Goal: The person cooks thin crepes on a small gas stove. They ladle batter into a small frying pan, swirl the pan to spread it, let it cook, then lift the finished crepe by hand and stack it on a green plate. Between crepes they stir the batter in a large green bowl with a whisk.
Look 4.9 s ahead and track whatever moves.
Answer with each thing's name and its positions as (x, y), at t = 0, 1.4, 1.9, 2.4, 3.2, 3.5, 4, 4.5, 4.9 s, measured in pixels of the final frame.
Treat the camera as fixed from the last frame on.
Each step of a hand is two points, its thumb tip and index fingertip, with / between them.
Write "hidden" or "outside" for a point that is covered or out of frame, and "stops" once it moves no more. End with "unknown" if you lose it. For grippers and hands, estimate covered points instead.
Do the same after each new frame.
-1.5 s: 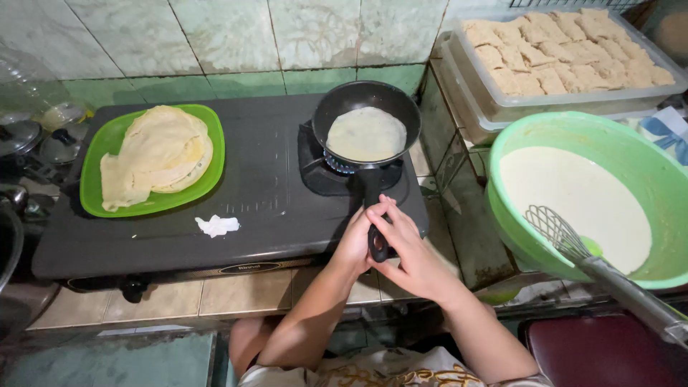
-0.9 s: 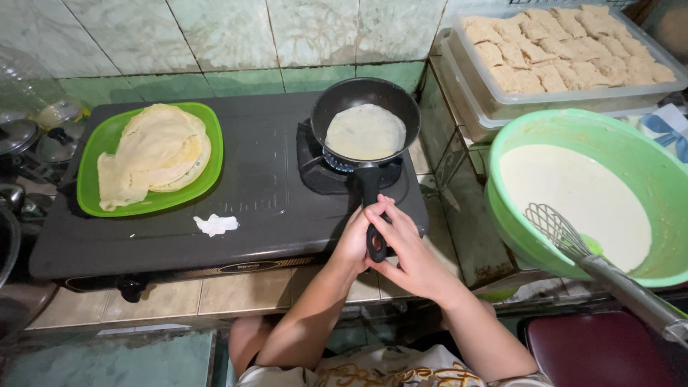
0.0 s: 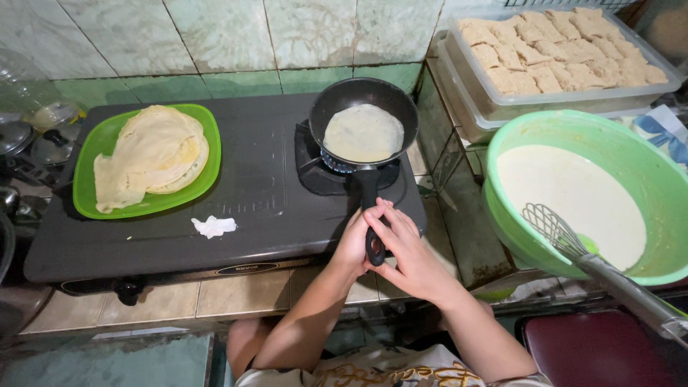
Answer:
small black frying pan: (363, 130) (361, 126) (319, 114) (47, 99) (121, 126) (87, 96) (216, 77) (377, 121) (411, 116)
thin cooked crepe: (363, 133) (361, 129) (321, 119) (61, 105) (149, 142) (170, 150) stops
left hand: (376, 206)/(387, 205) (374, 193)/(382, 193) (310, 175)/(310, 187) (105, 202)/(94, 210) (102, 232)/(90, 221) (81, 225)/(65, 215) (232, 216)/(222, 214) (344, 219)/(342, 217) (362, 225)/(360, 227)
right hand: (373, 267)/(369, 215) (380, 261)/(382, 215) (398, 272)/(389, 241) (373, 275)/(360, 255) (360, 278)/(348, 259) (362, 278)/(351, 259) (376, 289)/(364, 269) (540, 372)/(532, 358) (626, 340)/outside

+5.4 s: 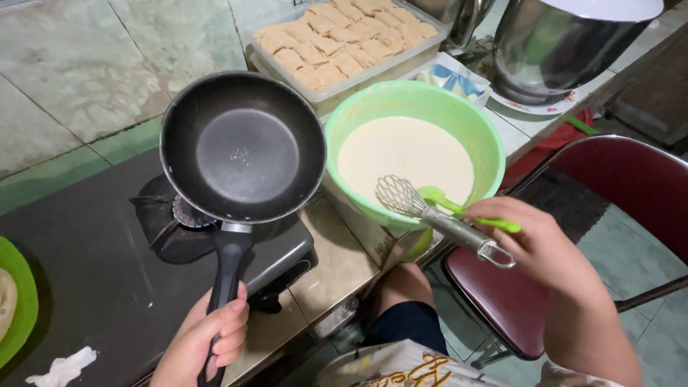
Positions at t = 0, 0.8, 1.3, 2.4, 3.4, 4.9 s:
small black frying pan: (243, 154) (298, 101) (333, 86) (375, 89) (362, 44) (368, 53)
green plastic ladle: (462, 211) (486, 132) (505, 116) (433, 47) (461, 5) outside
left hand: (238, 303)/(242, 299) (271, 266)/(272, 264) (308, 224)/(306, 225) (375, 137)/(367, 148) (348, 181)/(349, 181) (325, 219)/(324, 220)
right hand: (488, 233)/(471, 215) (522, 108)/(512, 112) (557, 95)/(546, 97) (449, 24)/(444, 17) (500, 23)/(485, 5) outside

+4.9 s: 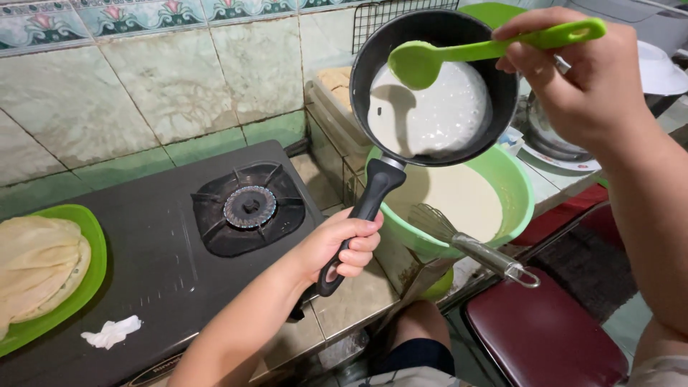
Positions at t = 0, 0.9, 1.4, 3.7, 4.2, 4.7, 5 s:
small black frying pan: (432, 95) (419, 153) (429, 157) (221, 197) (236, 200) (246, 192) (238, 200)
green plastic ladle: (486, 49) (439, 103) (410, 111) hidden hidden (519, 236) (518, 234)
left hand: (371, 225)/(369, 227) (335, 246)/(335, 252) (327, 264)/(335, 266) (223, 270)/(223, 272) (239, 274)/(241, 274) (234, 268)/(253, 264) (213, 267)/(251, 266)
right hand: (519, 47)/(510, 41) (469, 72)/(464, 77) (447, 83)/(444, 87) unknown

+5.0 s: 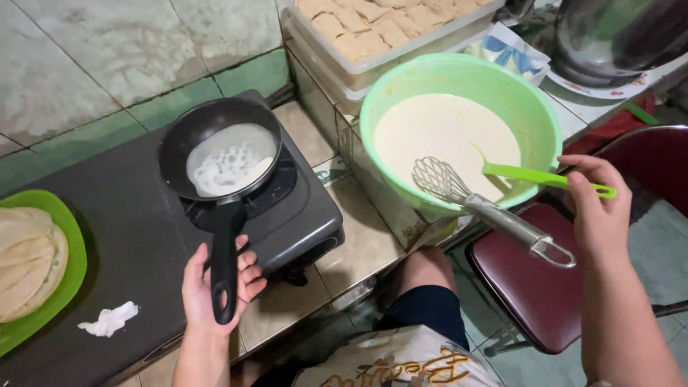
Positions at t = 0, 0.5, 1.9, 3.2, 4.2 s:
green plastic ladle: (537, 177) (492, 164) stops
thin cooked crepe: (24, 258) (24, 258) (52, 233) (34, 251) outside
left hand: (202, 245)/(245, 238) (173, 250)/(208, 236) outside outside outside
right hand: (574, 176)/(567, 162) (484, 269)/(477, 257) (37, 204)/(35, 201) outside outside

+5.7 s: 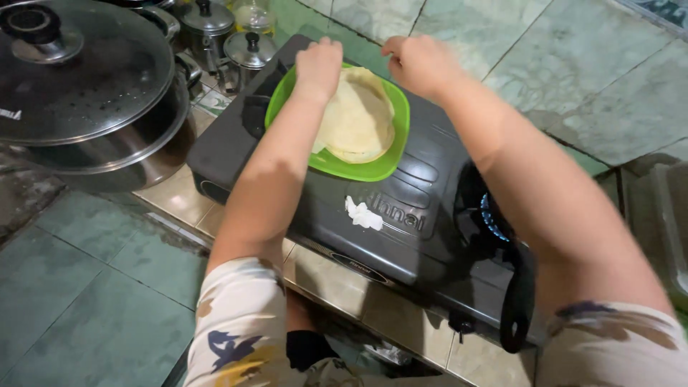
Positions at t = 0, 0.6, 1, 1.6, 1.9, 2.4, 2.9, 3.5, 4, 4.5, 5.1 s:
left hand: (332, 59)/(333, 54) (413, 77)/(416, 72) (481, 252)/(489, 243) (468, 247)/(475, 242) (481, 259)/(488, 254) (488, 264)/(495, 260) (460, 268)/(502, 247) (436, 275)/(461, 255) (477, 292)/(497, 266) unknown
right hand: (394, 61)/(387, 54) (558, 131)/(550, 92) (569, 314)/(575, 298) outside outside outside outside outside outside outside outside

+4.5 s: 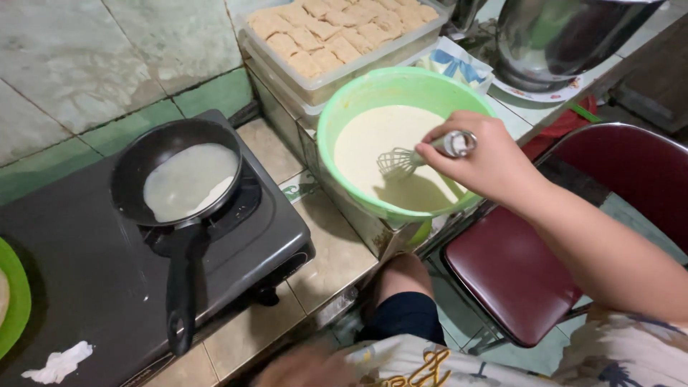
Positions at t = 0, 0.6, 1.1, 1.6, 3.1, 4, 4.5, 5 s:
green plastic ladle: (453, 172) (448, 169) (409, 160) (366, 149) (369, 157) (386, 187) (390, 194) (380, 189)
metal whisk: (424, 155) (426, 143) (448, 116) (449, 172) (456, 158) (415, 153) (401, 135) (461, 146)
right hand: (421, 151)/(428, 143) (427, 136)/(430, 133) (446, 118)/(450, 108) (458, 159)/(457, 158) (454, 158)/(459, 150) (421, 142)/(419, 142) (401, 143)/(399, 138) (450, 140)/(457, 132)

